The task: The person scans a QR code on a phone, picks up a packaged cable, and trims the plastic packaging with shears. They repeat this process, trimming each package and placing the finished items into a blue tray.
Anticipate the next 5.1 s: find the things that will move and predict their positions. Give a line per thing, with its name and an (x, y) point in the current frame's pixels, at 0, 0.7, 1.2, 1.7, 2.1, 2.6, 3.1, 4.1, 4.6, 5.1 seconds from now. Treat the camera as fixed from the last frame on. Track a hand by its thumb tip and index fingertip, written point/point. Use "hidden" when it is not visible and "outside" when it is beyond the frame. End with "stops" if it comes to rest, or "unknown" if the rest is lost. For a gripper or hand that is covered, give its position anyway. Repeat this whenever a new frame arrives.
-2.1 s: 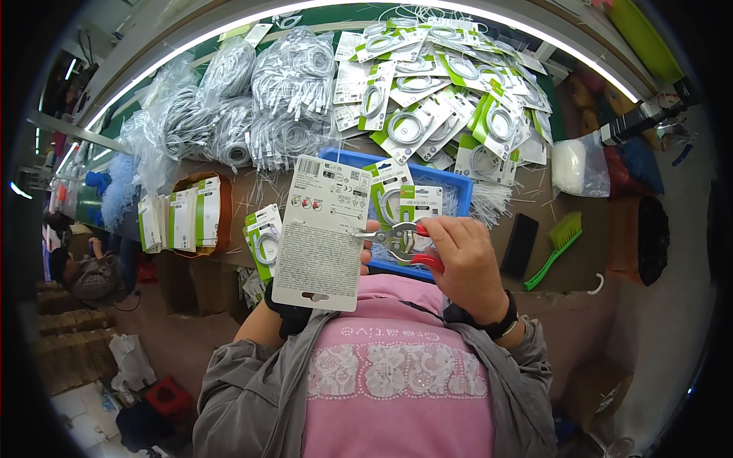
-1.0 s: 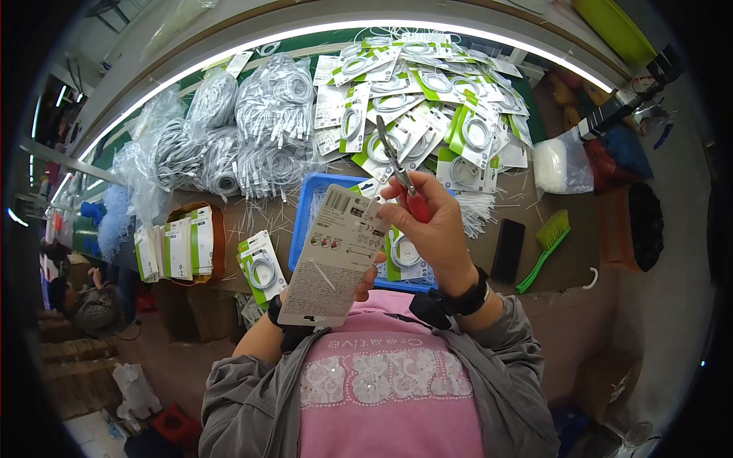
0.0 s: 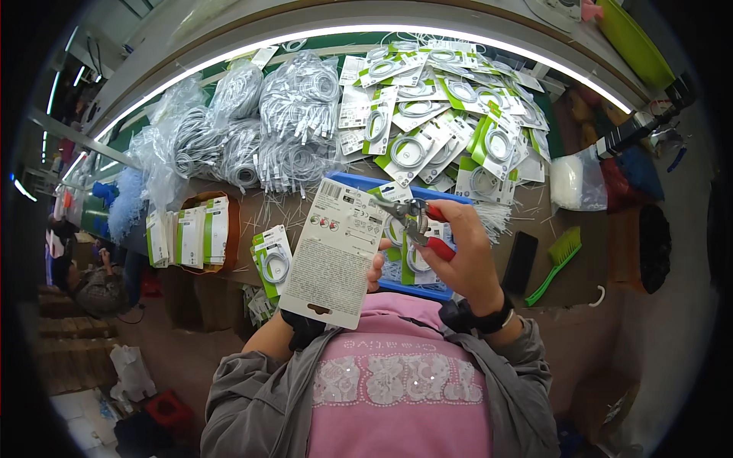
red-handled shears: (417, 222) (406, 235) (385, 249) (383, 251) (433, 235) (405, 238) (419, 226) (460, 204) (467, 250) (462, 260)
green and white cable package: (333, 252) (363, 269) (340, 259) (331, 263) (300, 251) (319, 264) (332, 276) (262, 254) (283, 246) (283, 246)
green and white cable package: (395, 204) (395, 204) (395, 204) (395, 204) (395, 204) (395, 204) (395, 204) (395, 204) (387, 215) (357, 213)
left hand: (324, 225)/(384, 243) (330, 232)/(390, 252) (383, 272)/(383, 245) (369, 263)/(384, 245) (326, 227)/(335, 211) (345, 248)/(345, 223) (357, 257)/(357, 229) (259, 248)/(257, 238) (385, 242)/(373, 235) (329, 223)/(334, 219)
right hand: (425, 248)/(434, 206) (428, 255)/(426, 221) (411, 264)/(408, 227) (410, 264)/(406, 235) (442, 258)/(446, 222) (429, 259)/(431, 224) (414, 249)/(419, 222) (443, 219)/(449, 207) (452, 257)/(460, 244) (449, 267)/(457, 247)

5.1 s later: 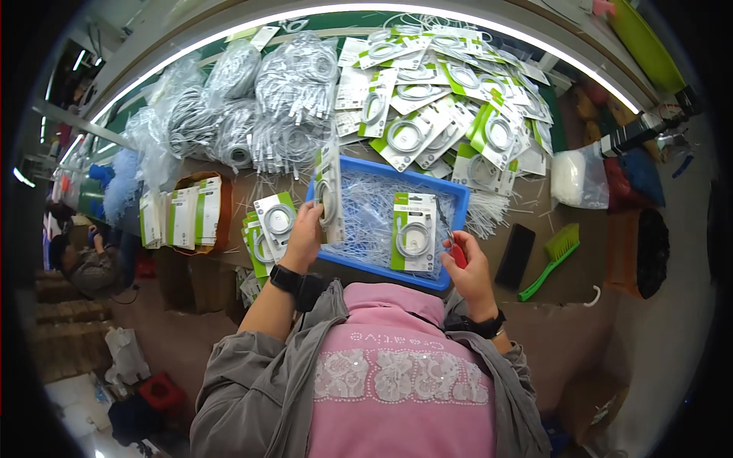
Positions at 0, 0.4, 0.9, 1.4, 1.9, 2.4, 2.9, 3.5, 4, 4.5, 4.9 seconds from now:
red-handled shears: (455, 250) (408, 244) (400, 243) (387, 233) (383, 240) (379, 246) (395, 240) (385, 249) (382, 243) (349, 214) (401, 230)
green and white cable package: (329, 192) (284, 231) (305, 235) (316, 244) (312, 252) (290, 222) (287, 209) (305, 196) (297, 186) (285, 185) (270, 235)
left hand: (319, 205)/(325, 201) (285, 211)/(349, 219) (289, 219)/(350, 230) (316, 221)/(373, 244) (327, 233)/(375, 250) (304, 208)/(355, 206) (309, 213)/(348, 205) (315, 214)/(316, 188) (312, 207)/(311, 182) (317, 200)/(312, 181) (263, 236)/(255, 228)
right hand: (441, 256)/(450, 235) (432, 264)/(436, 225) (429, 261)/(427, 226) (419, 248)/(418, 209) unknown

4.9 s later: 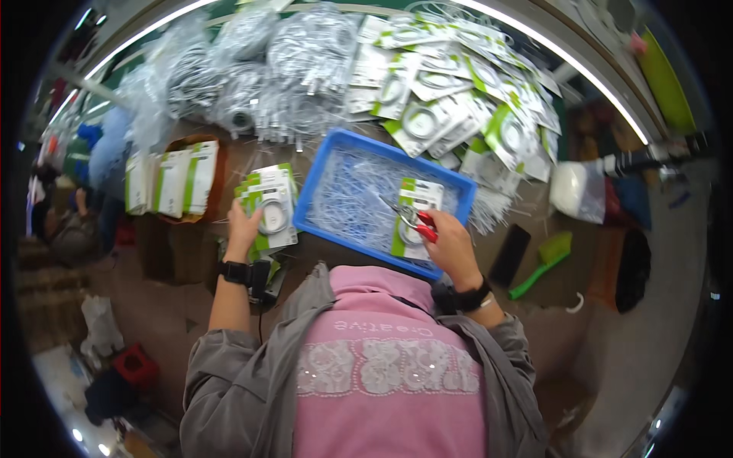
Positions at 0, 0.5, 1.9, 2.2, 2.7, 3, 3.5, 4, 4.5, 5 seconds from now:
red-handled shears: (412, 218) (474, 234) (417, 229) (424, 220) (397, 219) (419, 218) (392, 229) (436, 217) (405, 226) (391, 197)
green and white cable package: (417, 218) (430, 221) (361, 196) (368, 207) (370, 212) (347, 194) (348, 187) (346, 164) (346, 162) (361, 165)
left hand: (262, 206)/(253, 196) (404, 234)/(388, 232) (315, 187)/(375, 202) (333, 192)/(386, 217) (341, 195)/(391, 226) (337, 193)/(384, 203) (339, 189)/(379, 189) (321, 177)/(342, 163) (337, 188)/(340, 163) (349, 178)/(353, 160)
right hand: (426, 234)/(429, 214) (467, 249)/(480, 232) (434, 253)/(443, 218) (441, 245)/(450, 206) (427, 239)/(432, 203) (431, 243)/(440, 206) (419, 244)/(420, 212) (437, 243)/(447, 208) (430, 245)/(433, 212) (398, 222)/(409, 197)

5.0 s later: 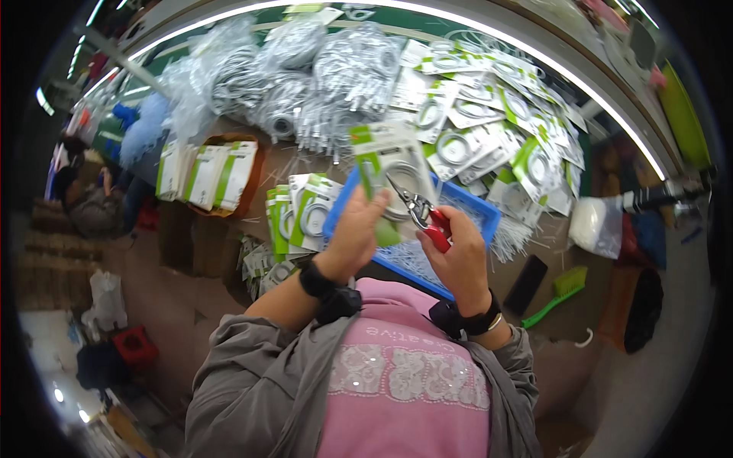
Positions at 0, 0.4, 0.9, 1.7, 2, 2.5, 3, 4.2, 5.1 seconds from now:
red-handled shears: (420, 213) (405, 217) (501, 205) (491, 147) (500, 154) (462, 228) (449, 252) (468, 246) (437, 238)
green and white cable package: (394, 181) (326, 174) (307, 204) stops
green and white cable package: hidden hidden hidden hidden hidden (379, 219) (379, 219) (379, 188) (368, 199)
left hand: (382, 191)/(387, 175) (324, 191)/(323, 184) (307, 165)/(302, 145) (462, 144)/(460, 117) (465, 149)/(467, 121) (396, 176)/(403, 173) (369, 154)/(383, 155) (366, 195)/(363, 188) (337, 193)/(391, 211)
right hand: (424, 238)/(437, 214) (417, 239)/(422, 216) (483, 211)/(489, 202) (466, 151)/(479, 147) (466, 160)/(484, 148) (446, 249)/(450, 234) (442, 266)/(445, 253) (456, 264)/(464, 239) (454, 265)/(467, 227)

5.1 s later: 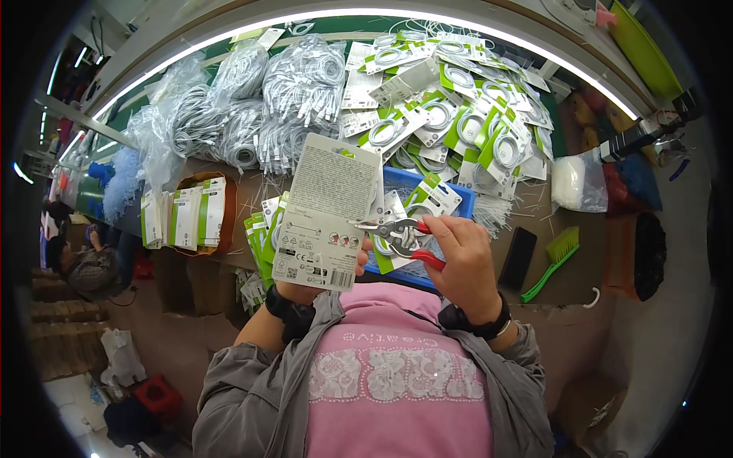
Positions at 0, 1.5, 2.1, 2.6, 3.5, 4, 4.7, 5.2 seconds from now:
red-handled shears: (402, 236) (386, 226) (385, 225) (404, 241) (405, 220) (362, 238) (417, 235) (436, 248)
green and white cable package: (326, 213) (350, 215) (353, 218) (327, 202) (327, 183) (341, 183) (282, 228) (280, 229)
green and white cable package: (370, 184) (370, 184) (370, 184) (370, 184) (370, 184) (370, 184) (370, 184) (353, 187)
left hand: (298, 214)/(354, 219) (342, 221)/(377, 221) (346, 223)/(385, 224) (319, 205)/(328, 187) (338, 205)/(336, 176) (365, 196)/(367, 180) (290, 213)/(273, 199) (345, 192)/(335, 186)
right hand: (427, 258)/(428, 219) (413, 243)/(413, 208) (411, 242)/(409, 214) (431, 259)/(428, 227) (396, 258)/(399, 232) (384, 231)/(378, 219) (425, 252)/(429, 231) (438, 264)/(446, 241)

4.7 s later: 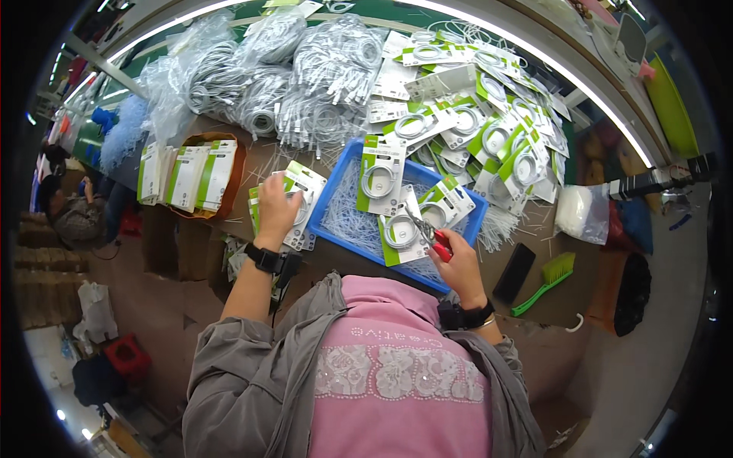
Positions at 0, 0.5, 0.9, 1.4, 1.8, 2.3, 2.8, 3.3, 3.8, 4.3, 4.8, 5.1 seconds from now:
red-handled shears: (428, 234) (446, 249) (434, 236) (420, 232) (435, 226) (410, 227) (408, 239) (406, 240) (403, 239) (413, 238) (403, 240) (451, 235)
green and white cable package: (380, 175) (373, 174) (341, 180) (364, 201) (388, 213) (396, 221) (363, 196) (360, 190) (392, 192) (359, 194) (369, 199) (381, 194)
left hand: (301, 189)/(285, 172) (359, 177)/(349, 169) (329, 184)/(368, 191) (325, 195)/(377, 207) (351, 201)/(400, 223) (363, 209)/(409, 235) (343, 192)/(387, 194) (346, 191)/(388, 193) (386, 209)/(398, 199) (351, 194)/(383, 191) (357, 201)/(391, 199) (342, 190)/(366, 181)
right hand: (434, 252)/(441, 232) (446, 266)/(457, 245) (440, 260)/(456, 228) (439, 256)/(452, 219) (447, 249)/(461, 215) (433, 250)/(441, 214) (436, 252)/(438, 222) (434, 252)/(436, 223) (394, 245)/(412, 219) (429, 257)/(439, 225) (422, 258)/(428, 230) (442, 255)/(452, 227)

